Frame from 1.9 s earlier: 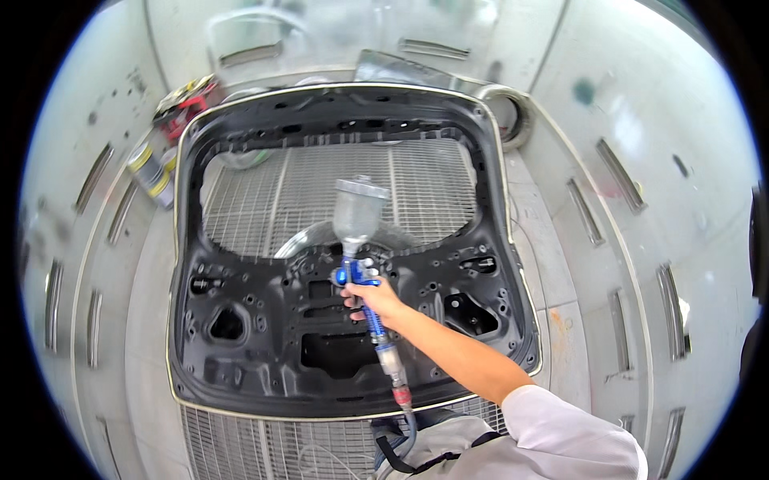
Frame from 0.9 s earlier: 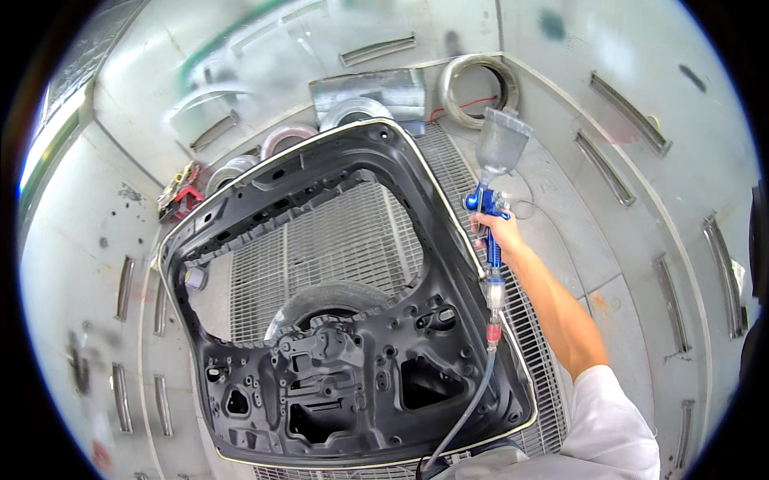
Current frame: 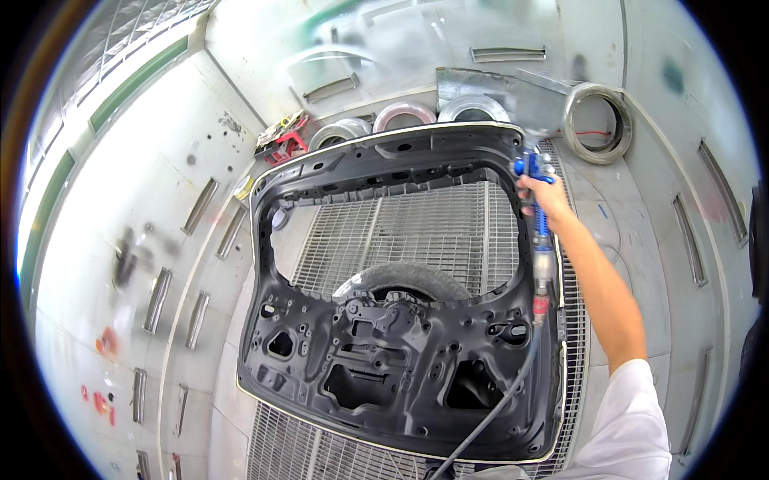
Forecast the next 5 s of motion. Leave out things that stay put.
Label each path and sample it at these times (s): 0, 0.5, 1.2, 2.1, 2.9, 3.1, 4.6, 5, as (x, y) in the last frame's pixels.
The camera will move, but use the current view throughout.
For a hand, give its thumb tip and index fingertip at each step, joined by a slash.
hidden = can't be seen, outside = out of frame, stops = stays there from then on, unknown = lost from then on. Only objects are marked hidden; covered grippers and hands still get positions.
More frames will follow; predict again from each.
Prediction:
blue spray gun with grey cup: (535, 156) (602, 345) outside (485, 459) (384, 425) (340, 405) (265, 353) (265, 354)
cream wiping cloth: hidden hidden (337, 410) (337, 405) (304, 398) (307, 397) (263, 301) (269, 311)
grey air hose: (495, 408) outside outside outside outside (316, 466) hidden hidden
left hand: outside outside (327, 412)/(326, 402) (356, 413)/(347, 400) (316, 406)/(309, 393) (321, 406)/(313, 392) (269, 313)/(268, 299) (270, 328)/(275, 319)
right hand: (523, 179)/(523, 178) (596, 370)/(594, 366) outside outside/(482, 466) (373, 442)/(375, 443) (334, 426)/(337, 428) (252, 368)/(262, 367) (255, 370)/(262, 369)

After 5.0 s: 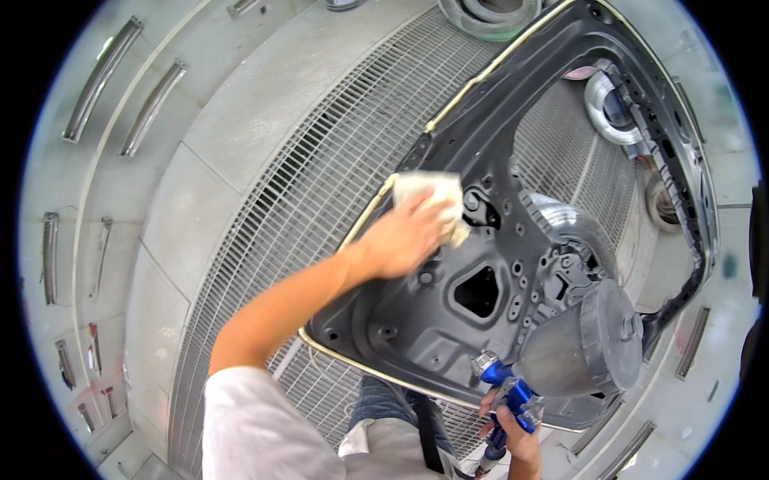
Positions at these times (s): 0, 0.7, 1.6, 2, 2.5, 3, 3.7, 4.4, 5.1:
blue spray gun with grey cup: (529, 374) (529, 407) (555, 457) (565, 459) (573, 478) (574, 470) (610, 457) (644, 425) (690, 348)
cream wiping cloth: (430, 202) (312, 320) (338, 346) (416, 378) (547, 415) (515, 398) (618, 369) (590, 402) (672, 292)
grey air hose: hidden hidden hidden hidden hidden hidden (591, 475) (633, 447) hidden
left hand: (430, 248)/(443, 229) (335, 332)/(322, 315) (369, 353)/(350, 344) (436, 382)/(419, 374) (538, 424)/(541, 416) (521, 404)/(519, 394) (610, 386)/(615, 378) (588, 411)/(593, 401) (670, 298)/(674, 289)
right hand: (498, 407)/(494, 395) (502, 438)/(501, 426) (533, 475)/(532, 466) (546, 475)/(544, 467) outside outside/(560, 478) (600, 463)/(601, 460) (645, 434)/(636, 429) (689, 363)/(680, 355)

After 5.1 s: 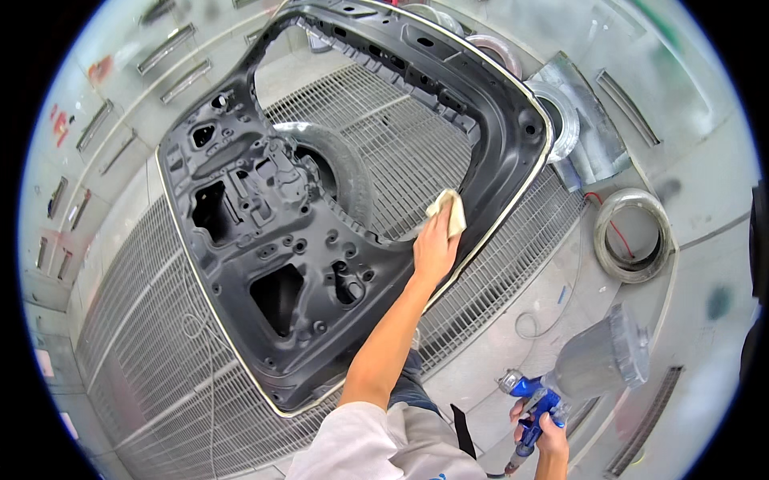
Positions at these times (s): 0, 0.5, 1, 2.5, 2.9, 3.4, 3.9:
blue spray gun with grey cup: (555, 382) (566, 272) (617, 189) outside outside outside outside
cream wiping cloth: (447, 210) (354, 289) (505, 126) (394, 35) (415, 45) (318, 15) (341, 47)
grey air hose: hidden hidden hidden (527, 23) outside outside outside
left hand: (456, 232)/(446, 203) (369, 297)/(359, 299) (538, 154)/(531, 129) (419, 34)/(401, 40) (434, 43)/(420, 45) (336, 8)/(319, 8) (351, 35)/(352, 51)
right hand: (545, 417)/(525, 396) (571, 303)/(546, 296) (626, 218)/(598, 203) outside/(488, 4) outside outside outside

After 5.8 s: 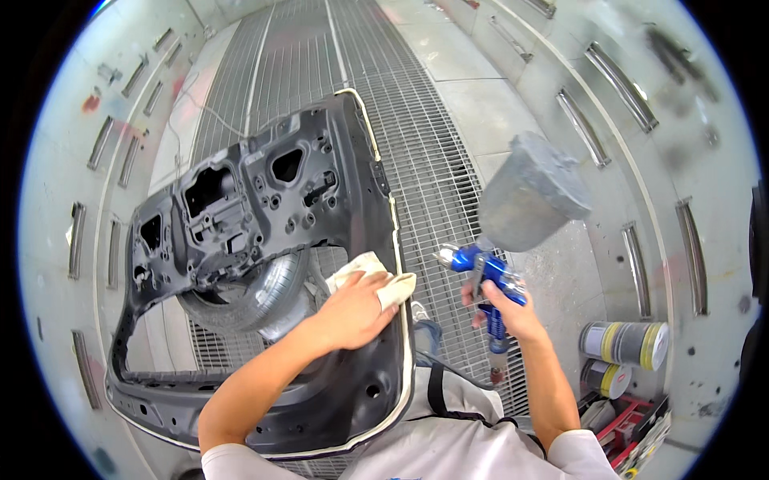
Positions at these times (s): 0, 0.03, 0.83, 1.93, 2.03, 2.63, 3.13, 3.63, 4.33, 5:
blue spray gun with grey cup: (493, 246) (481, 240) (447, 139) (395, 93) (387, 91) (522, 207) outside (122, 471) hidden (93, 276)
cream wiping cloth: (373, 280) (371, 271) (359, 189) (354, 248) (353, 274) (241, 449) outside outside (170, 454) (101, 382)
grey air hose: (451, 370) (452, 361) hidden hidden hidden hidden outside outside (136, 446) (162, 369)
left hand: (393, 308)/(404, 285) (391, 300)/(402, 279) (379, 207)/(380, 192) (368, 245)/(360, 256) (367, 268)/(367, 285) (256, 454)/(241, 441) outside outside (171, 456)/(169, 452) (101, 384)/(98, 380)
right hand: (485, 286)/(472, 278) (477, 276)/(465, 270) (445, 159)/(437, 162) (402, 117)/(393, 127) (397, 117)/(386, 129) (523, 282)/(472, 258) outside outside/(133, 469) unknown

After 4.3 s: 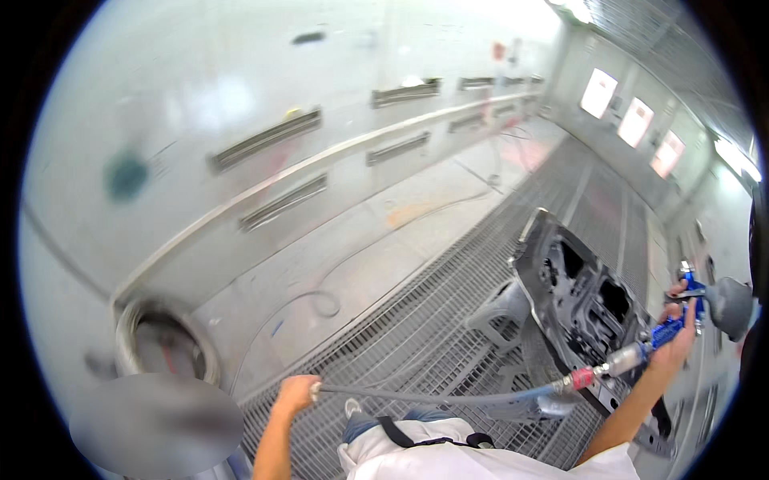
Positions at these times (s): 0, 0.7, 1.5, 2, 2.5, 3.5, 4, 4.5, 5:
blue spray gun with grey cup: (699, 300) (609, 253) (551, 202) (584, 226) (587, 208) (633, 238) (580, 245) (634, 302) (656, 278)
cream wiping cloth: (315, 389) (283, 210) hidden hidden hidden hidden hidden hidden hidden
grey air hose: (433, 398) (413, 313) (411, 192) (480, 168) (538, 150) (609, 191) (613, 244) (641, 260) (648, 245)
left hand: (312, 392)/(317, 386) (283, 188)/(282, 178) (329, 140)/(328, 133) (439, 161)/(437, 161) (544, 157)/(545, 165) (616, 220)/(609, 218) (616, 238)/(616, 238) (648, 265)/(647, 263) (651, 264)/(650, 264)
right hand: (693, 299)/(686, 278) (608, 249)/(603, 244) (547, 200)/(543, 203) (577, 223)/(574, 223) (583, 205)/(583, 212) (629, 232)/(628, 238) (582, 256)/(581, 257) (634, 298)/(630, 301) (657, 269)/(653, 276)

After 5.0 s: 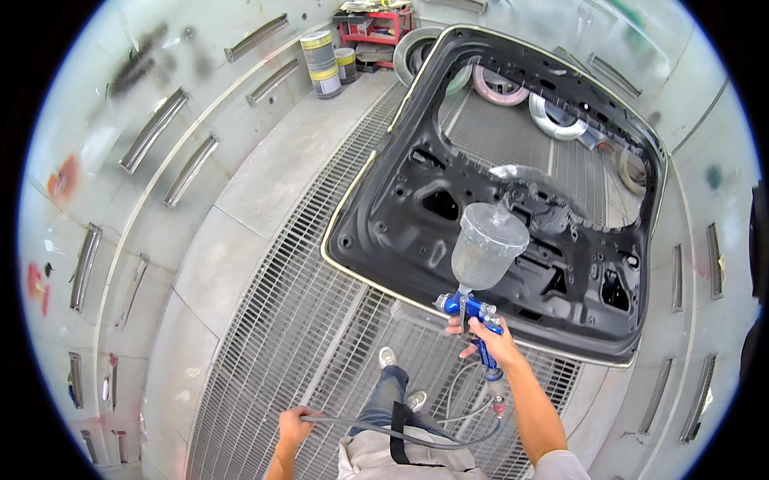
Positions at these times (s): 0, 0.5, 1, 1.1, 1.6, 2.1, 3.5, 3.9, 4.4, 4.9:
blue spray gun with grey cup: (473, 292) (426, 331) (345, 324) (339, 324) (352, 337) (414, 337) (637, 398) (535, 407) (366, 386) (340, 402)
grey air hose: (402, 436) (383, 476) (313, 470) (307, 468) (302, 468) (312, 438) (495, 458) (522, 459) (481, 465) (483, 475)
left hand: (319, 416)/(313, 417) (418, 419)/(427, 421) (360, 418)/(370, 416) (356, 419)/(364, 417) (353, 427)/(361, 424) (350, 449)/(354, 449) (412, 455)/(406, 443) (474, 452)/(474, 431) (353, 427)/(350, 429) (339, 448)/(339, 448)
right hand: (472, 318)/(459, 314) (419, 363)/(407, 357) (336, 356)/(334, 351) (330, 357)/(329, 352) (340, 368)/(335, 364) (390, 355)/(391, 349) (617, 403)/(620, 402) (504, 421)/(527, 411) outside outside

